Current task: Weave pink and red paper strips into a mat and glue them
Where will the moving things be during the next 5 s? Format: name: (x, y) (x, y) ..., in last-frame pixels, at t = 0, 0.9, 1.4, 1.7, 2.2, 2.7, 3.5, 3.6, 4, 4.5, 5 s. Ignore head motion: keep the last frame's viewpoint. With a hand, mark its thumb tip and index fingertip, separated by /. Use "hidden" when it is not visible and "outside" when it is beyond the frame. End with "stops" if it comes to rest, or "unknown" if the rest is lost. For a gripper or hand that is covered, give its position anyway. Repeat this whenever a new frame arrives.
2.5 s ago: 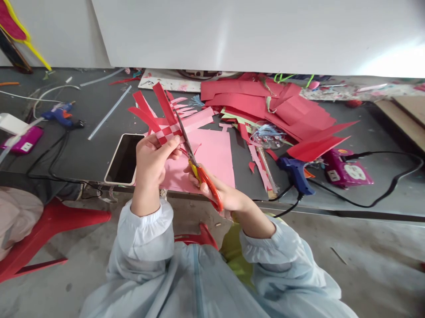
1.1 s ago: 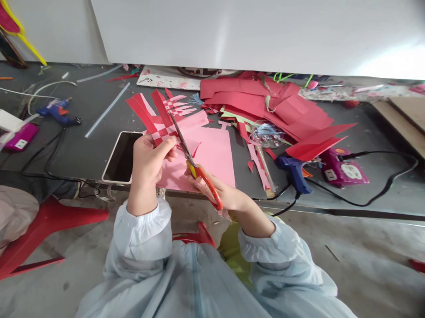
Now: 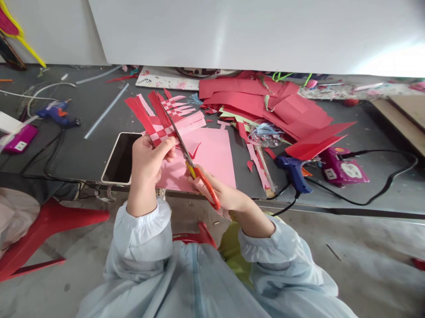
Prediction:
red and yellow handled scissors: (191, 164) (191, 164) (191, 164) (191, 164) (191, 164) (191, 163) (210, 151) (213, 148) (229, 137) (203, 158) (191, 168)
pink and red woven paper mat: (160, 133) (160, 132) (161, 132) (161, 132) (160, 132) (160, 132) (154, 127) (156, 130) (172, 141) (170, 136) (166, 138)
left hand: (175, 140)/(171, 148) (176, 139)/(172, 146) (175, 140)/(172, 145) (175, 140)/(172, 145) (175, 140)/(173, 146) (175, 139)/(172, 144) (167, 129)/(162, 138) (169, 132)/(165, 138) (171, 129)/(171, 139) (166, 126)/(158, 132) (159, 124)/(153, 135)
right hand: (193, 181)/(188, 183) (194, 182)/(190, 183) (194, 182)/(191, 183) (195, 182)/(191, 184) (195, 182)/(191, 183) (195, 182)/(191, 183) (208, 160)/(198, 164) (212, 155)/(201, 158) (213, 152)/(212, 149) (209, 179)/(191, 173) (192, 192)/(194, 181)

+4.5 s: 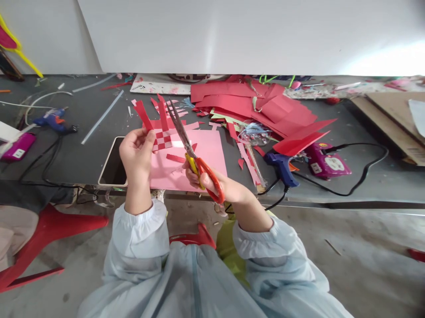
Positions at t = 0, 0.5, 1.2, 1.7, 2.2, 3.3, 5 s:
red and yellow handled scissors: (193, 157) (183, 167) (179, 163) (178, 162) (177, 163) (176, 162) (181, 163)
pink and red woven paper mat: (162, 139) (158, 141) (160, 146) (160, 146) hidden (160, 147) (153, 144)
left hand: (158, 130)/(151, 135) (151, 128)/(146, 138) (162, 131)/(157, 143) (162, 133)/(157, 144) unknown
right hand: (198, 177)/(184, 173) (183, 189)/(186, 180) (181, 181)/(172, 178) (179, 178)/(172, 177) (177, 177)/(172, 178) (176, 175)/(174, 180) (179, 174)/(173, 176)

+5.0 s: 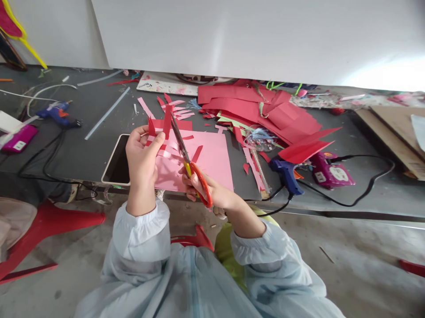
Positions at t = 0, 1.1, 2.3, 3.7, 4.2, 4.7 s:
red and yellow handled scissors: (189, 164) (185, 170) (186, 167) (183, 168) stops
right hand: (188, 176)/(180, 177) (185, 184)/(179, 184) (186, 179)/(176, 179) (182, 177)/(184, 185) (181, 177)/(184, 185) (180, 176)/(181, 187)

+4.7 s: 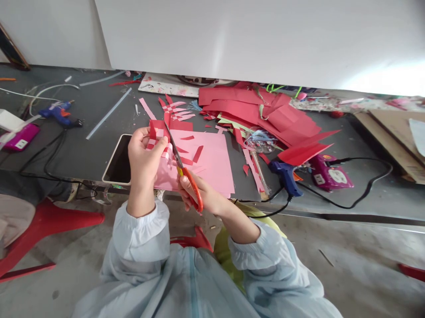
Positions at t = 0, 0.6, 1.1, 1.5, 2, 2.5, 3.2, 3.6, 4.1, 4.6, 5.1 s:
red and yellow handled scissors: (182, 169) (184, 166) (195, 159) (221, 147) (234, 137) (249, 138) (241, 139) (239, 138) (247, 139) (248, 136) (250, 135)
pink and red woven paper mat: (164, 147) (167, 149) (167, 148) (172, 149) (199, 157) (200, 143) (189, 145) (189, 145) (193, 145) (199, 146) (207, 158)
left hand: (167, 140)/(156, 134) (172, 141)/(162, 134) (173, 140)/(162, 134) (176, 144)/(171, 129) (202, 161)/(198, 133) (198, 144)/(188, 145) (185, 137)/(179, 137) (185, 138)/(179, 138) (186, 137)/(184, 139) (196, 149)/(180, 138) (209, 157)/(202, 154)
right hand: (181, 176)/(181, 187) (183, 174)/(183, 185) (196, 159)/(189, 174) (224, 140)/(208, 155) (208, 151)/(219, 147) (221, 142)/(232, 144) (217, 145)/(225, 147) (210, 149)/(224, 147) (225, 139)/(229, 144) (229, 137)/(228, 145) (215, 149)/(230, 146)

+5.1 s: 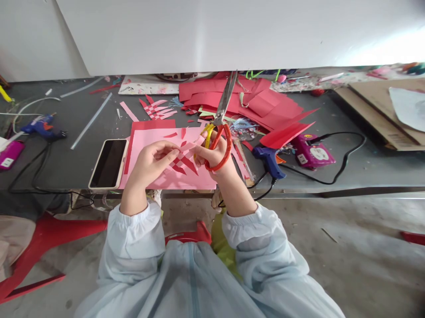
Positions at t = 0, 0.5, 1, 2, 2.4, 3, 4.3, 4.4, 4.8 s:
red and yellow handled scissors: (220, 127) (197, 137) (185, 153) (174, 165) (174, 164) (171, 164) stops
pink and red woven paper mat: (183, 155) (161, 148) (149, 145) (157, 149) stops
left hand: (183, 153)/(180, 152) (153, 136)/(151, 144) (143, 132)/(142, 141) (152, 136)/(152, 144) (154, 138)/(153, 146) (153, 138)/(152, 146) (154, 139)/(153, 150) stops
right hand: (189, 145)/(205, 140) (199, 142)/(189, 152) (192, 165)/(182, 171) (174, 176)/(168, 178) (174, 175)/(168, 177) (171, 172)/(170, 180) (168, 171)/(170, 181) stops

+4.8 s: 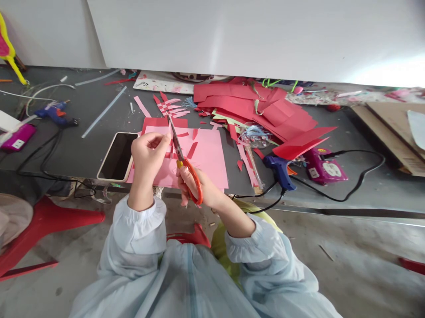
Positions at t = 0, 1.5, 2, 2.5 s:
red and yellow handled scissors: (182, 162) (216, 136) (224, 133) (231, 133)
pink and red woven paper mat: (171, 147) (180, 153) (185, 151) (194, 156)
left hand: (171, 135)/(168, 148) (178, 132)/(177, 146) (187, 142)/(180, 146) (195, 152)/(190, 155)
right hand: (179, 166)/(179, 180) (188, 155)/(205, 149) (194, 150)/(212, 146) (197, 149)/(216, 145)

